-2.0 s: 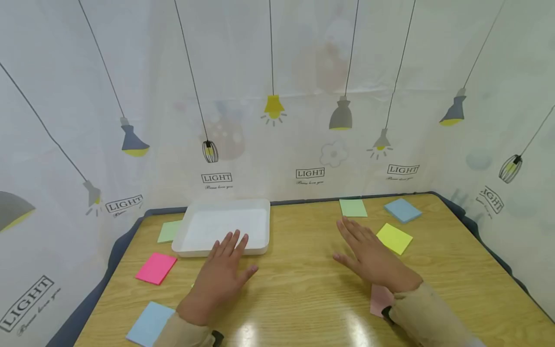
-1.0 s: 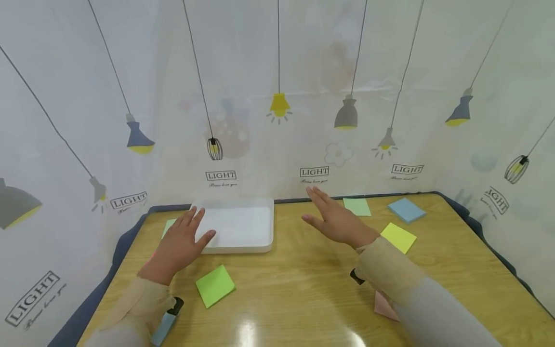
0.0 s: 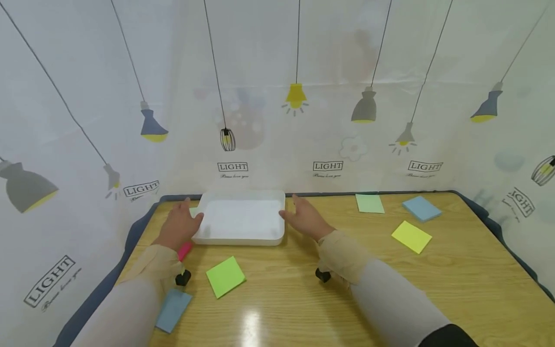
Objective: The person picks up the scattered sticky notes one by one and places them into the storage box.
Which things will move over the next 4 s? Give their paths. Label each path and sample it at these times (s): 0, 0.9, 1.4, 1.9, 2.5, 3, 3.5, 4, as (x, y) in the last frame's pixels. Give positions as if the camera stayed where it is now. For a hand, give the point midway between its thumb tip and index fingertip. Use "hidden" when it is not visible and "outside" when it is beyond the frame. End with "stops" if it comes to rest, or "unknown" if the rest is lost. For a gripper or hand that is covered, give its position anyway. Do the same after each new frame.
white plastic tray: (240, 217) (241, 218) (242, 218) (247, 220) (262, 220) (275, 222) (287, 224) (301, 228)
left hand: (199, 204) (202, 211) (204, 214) (208, 217) (221, 219) (235, 219) (246, 222) (257, 226)
right hand: (287, 201) (283, 204) (285, 205) (289, 209) (303, 210) (316, 211) (326, 212) (340, 216)

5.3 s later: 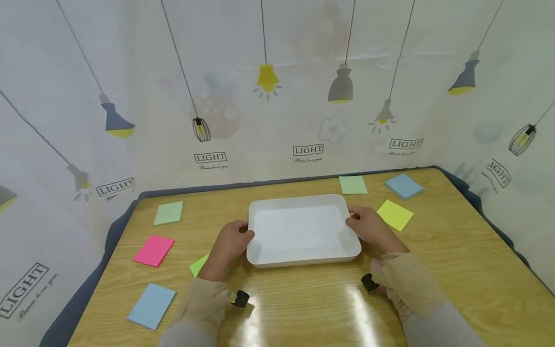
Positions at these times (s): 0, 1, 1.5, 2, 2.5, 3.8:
right hand: (343, 212) (346, 212) (357, 202) (373, 198) (379, 200) (380, 208)

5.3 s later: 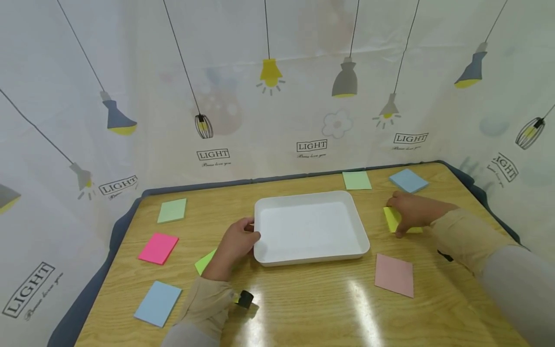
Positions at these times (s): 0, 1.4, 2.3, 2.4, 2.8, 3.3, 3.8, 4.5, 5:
yellow sticky note pad: (401, 220) (409, 222) (395, 200) (387, 195) (358, 199) (323, 210) (296, 221) (275, 225) (271, 226)
right hand: (385, 220) (399, 211) (392, 190) (386, 186) (356, 187) (323, 196) (299, 207) (282, 214) (280, 216)

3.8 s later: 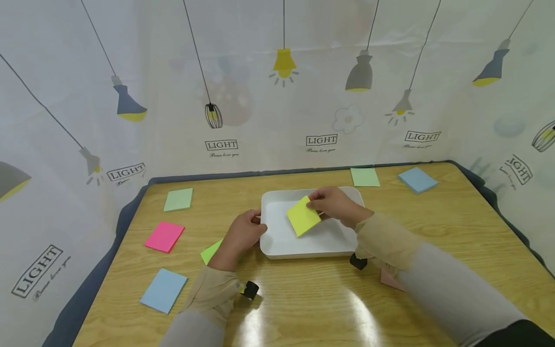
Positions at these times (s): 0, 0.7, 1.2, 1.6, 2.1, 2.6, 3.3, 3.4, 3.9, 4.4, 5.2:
yellow sticky note pad: (304, 216) (282, 219) (279, 220) stops
right hand: (306, 202) (289, 208) (287, 210) (288, 212) (289, 212) (290, 210) (306, 205) (313, 203) (354, 200) (379, 219) (386, 265)

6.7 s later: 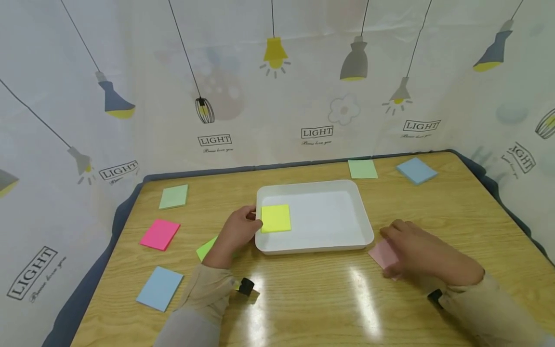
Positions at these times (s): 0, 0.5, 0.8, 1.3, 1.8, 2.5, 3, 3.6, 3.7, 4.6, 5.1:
pale pink sticky note pad: (388, 256) (390, 261) (394, 261) (399, 262) (408, 264) (401, 256) (367, 229) (320, 213) (307, 212) (276, 210) (274, 213)
right hand: (376, 249) (382, 258) (385, 259) (386, 258) (387, 248) (387, 238) (366, 211) (325, 197) (313, 198) (283, 198) (280, 202)

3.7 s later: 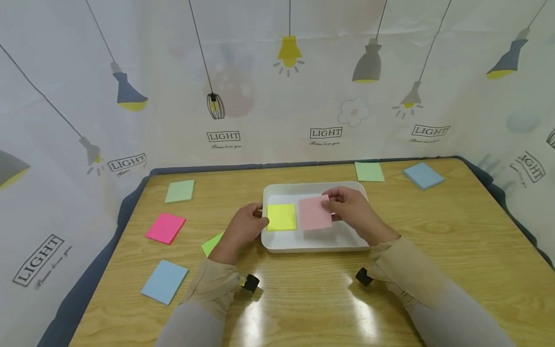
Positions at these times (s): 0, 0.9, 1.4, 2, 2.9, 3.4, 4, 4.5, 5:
pale pink sticky note pad: (315, 212) (283, 209) (280, 212) stops
right hand: (320, 199) (290, 198) (286, 201) (289, 205) (289, 200) (305, 182) (345, 162) (369, 169) (363, 178)

